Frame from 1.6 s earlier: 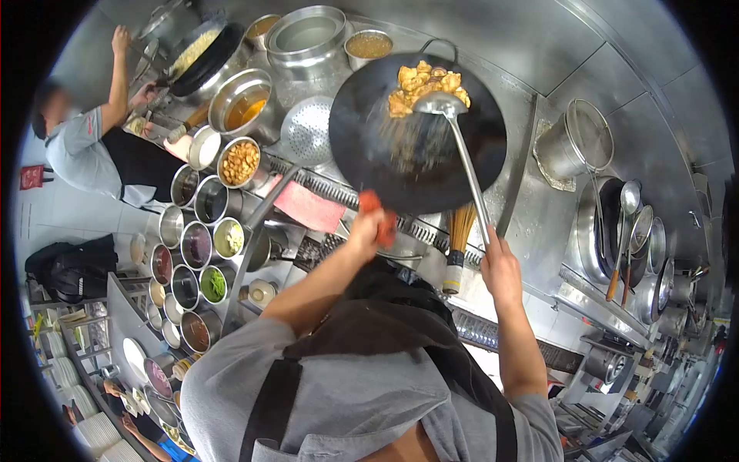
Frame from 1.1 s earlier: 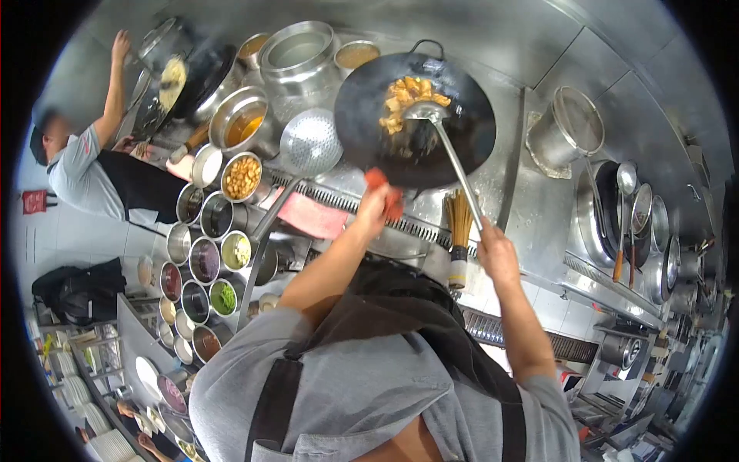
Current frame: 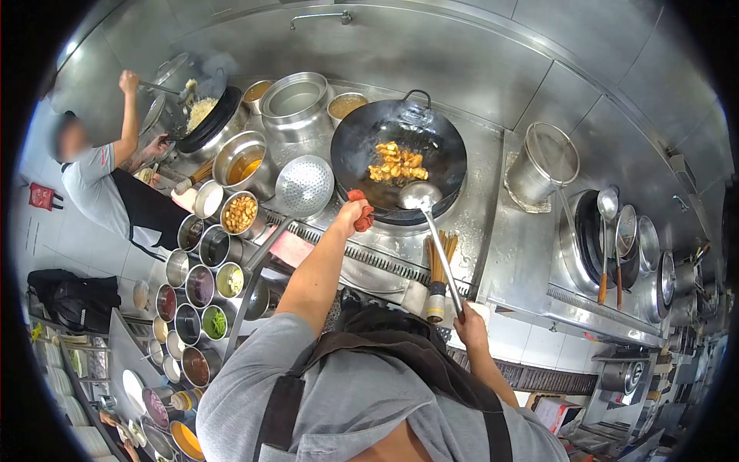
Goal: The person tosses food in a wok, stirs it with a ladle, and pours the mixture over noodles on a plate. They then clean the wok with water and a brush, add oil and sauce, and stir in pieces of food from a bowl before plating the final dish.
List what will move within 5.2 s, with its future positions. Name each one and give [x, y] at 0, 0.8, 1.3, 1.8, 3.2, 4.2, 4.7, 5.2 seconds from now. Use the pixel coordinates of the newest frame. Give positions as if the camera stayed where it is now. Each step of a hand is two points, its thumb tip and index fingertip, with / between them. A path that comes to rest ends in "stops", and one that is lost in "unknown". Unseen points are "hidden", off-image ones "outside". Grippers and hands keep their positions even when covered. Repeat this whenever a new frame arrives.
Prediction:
black wok: [398, 155] [399, 158] [399, 158] [399, 158] [399, 158] [399, 158] [386, 177] [381, 193]
long metal ladle with wooden grip: [439, 247] [442, 251] [444, 250] [455, 236] [263, 171] [450, 189] [434, 247] [424, 232]
red cloth: [361, 210] [356, 316] hidden hidden [310, 361] [363, 212] [350, 230] [334, 246]
golden stir-fried food pieces: [397, 163] [397, 163] [397, 163] [397, 163] [397, 163] [397, 163] [376, 187] [391, 157]
left hand: [369, 202]/[363, 206] [363, 324]/[362, 316] [400, 324]/[405, 312] [410, 323]/[405, 323] [312, 364]/[310, 361] [366, 190]/[368, 198] [356, 220]/[355, 215] [341, 240]/[341, 239]
right hand: [458, 316]/[463, 301] [464, 315]/[468, 306] [469, 318]/[474, 302] [485, 299]/[487, 281] [288, 187]/[288, 175] [470, 260]/[473, 234] [485, 320]/[484, 289] [461, 307]/[464, 278]

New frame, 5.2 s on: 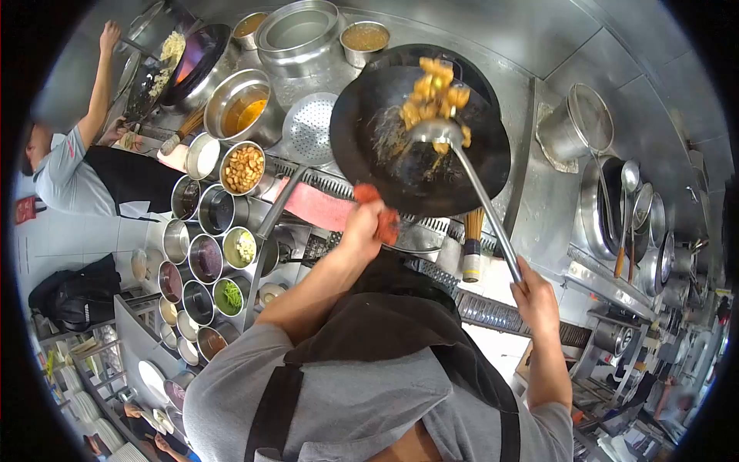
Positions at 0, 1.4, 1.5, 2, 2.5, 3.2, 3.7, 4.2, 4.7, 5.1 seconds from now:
black wok: [419, 141] [417, 141] [417, 145] [499, 228] [475, 386] [432, 447] [458, 429] [468, 432] [473, 419] [486, 410]
long metal ladle with wooden grip: [480, 199] [430, 204] [436, 217] [486, 345] outside outside outside outside [448, 439] [441, 456]
red cloth: [378, 213] [358, 203] [352, 208] [407, 261] [440, 390] [438, 434] [465, 416] [478, 414] [482, 395] [489, 389]
golden stir-fried food pieces: [434, 102] [403, 131] [410, 136] [513, 239] [479, 422] outside outside stops
left hand: [386, 205]/[386, 204] [366, 198]/[365, 190] [361, 203]/[360, 194] [413, 269]/[423, 256] [439, 394]/[444, 391] [434, 437]/[441, 437] [462, 419]/[468, 419] [476, 419]/[479, 417] [481, 399]/[485, 399] [488, 393]/[493, 393]
right hand: [516, 285]/[522, 255] [454, 261]/[441, 245] [458, 283]/[446, 263] [447, 404]/[461, 378] outside outside outside outside [396, 447]/[412, 449] [399, 453]/[412, 459]

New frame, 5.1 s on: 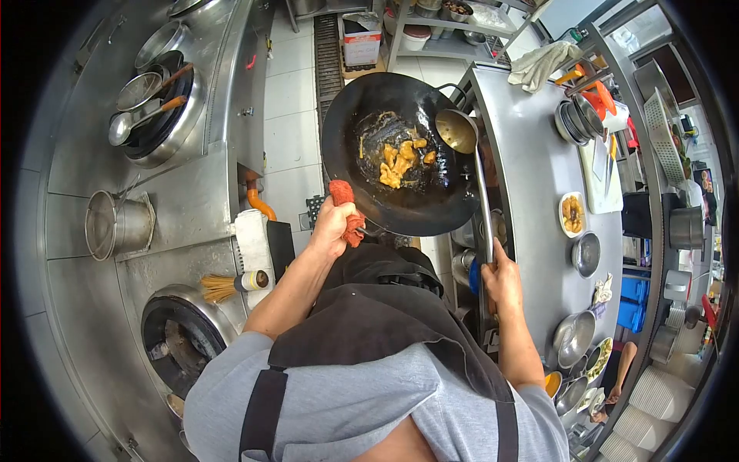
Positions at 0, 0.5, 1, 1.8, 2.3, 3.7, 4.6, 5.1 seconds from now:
black wok: [401, 155] [395, 165] [396, 164] [471, 140] [501, 159] [406, 157] [402, 141] [393, 140]
long metal ladle with wooden grip: [483, 196] [425, 229] [428, 240] [563, 238] [583, 260] [445, 202] [461, 168] [473, 192]
red cloth: [348, 210] [350, 211] [349, 209] [384, 184] [413, 186] [352, 213] [346, 202] [347, 201]
left hand: [355, 206]/[352, 197] [357, 207]/[355, 201] [356, 205]/[355, 197] [391, 185]/[392, 170] [421, 188]/[423, 177] [359, 208]/[356, 201] [352, 197]/[351, 188] [354, 196]/[349, 188]
right hand: [488, 266]/[497, 236] [448, 290]/[443, 263] [466, 299]/[456, 278] [554, 306]/[552, 281] [562, 294]/[576, 283] [473, 274]/[474, 242] [483, 234]/[484, 206] [490, 262]/[494, 233]

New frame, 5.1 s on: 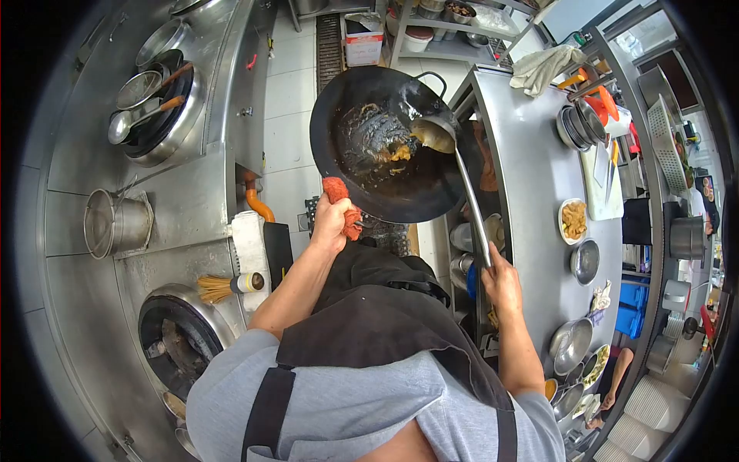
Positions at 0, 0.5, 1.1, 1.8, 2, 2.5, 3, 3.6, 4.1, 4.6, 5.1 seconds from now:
black wok: [390, 144] [373, 157] [370, 153] [366, 144] [365, 136] [367, 158] [377, 145] [378, 171] [457, 159] [419, 160] [386, 156]
long metal ladle with wooden grip: [471, 199] [412, 223] [451, 192] [443, 208] [440, 204] [398, 217] [453, 202] [423, 223] [569, 273] [604, 269] [597, 278]
red cloth: [343, 206] [341, 214] [332, 216] [327, 207] [329, 201] [329, 211] [329, 207] [327, 212] [362, 202] [339, 206] [315, 207]
left hand: [350, 201]/[345, 193] [347, 209]/[340, 203] [340, 211]/[334, 201] [335, 203]/[326, 192] [337, 197]/[329, 188] [338, 205]/[329, 199] [339, 205]/[331, 195] [337, 207]/[332, 203] [370, 202]/[371, 187] [346, 206]/[345, 193] [323, 202]/[320, 196]
right hand: [486, 269]/[491, 241] [442, 275]/[438, 255] [463, 248]/[468, 222] [466, 267]/[464, 243] [459, 260]/[461, 235] [441, 276]/[429, 253] [465, 250]/[469, 223] [459, 297]/[448, 269] [561, 338]/[565, 315] [593, 310]/[604, 295] [577, 326]/[591, 309]

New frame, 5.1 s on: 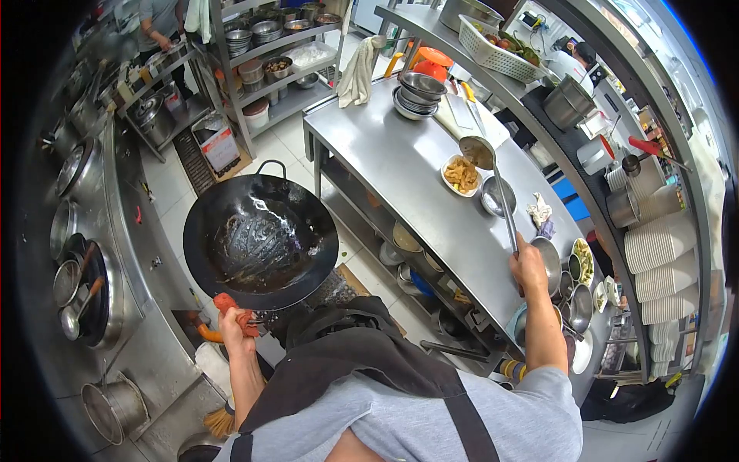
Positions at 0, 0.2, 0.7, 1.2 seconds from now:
black wok: [261, 241] [263, 240] [270, 253] [301, 260]
long metal ladle with wooden grip: [505, 206] [507, 208] [497, 220] [499, 219]
red cloth: [236, 313] [237, 310] [255, 310] [286, 309]
left hand: [238, 307]/[234, 303] [238, 301]/[235, 299] [248, 293]/[245, 295] [275, 292]/[277, 297]
right hand: [517, 256]/[519, 233] [515, 270]/[521, 245] [485, 282]/[494, 267] [491, 281]/[498, 266]

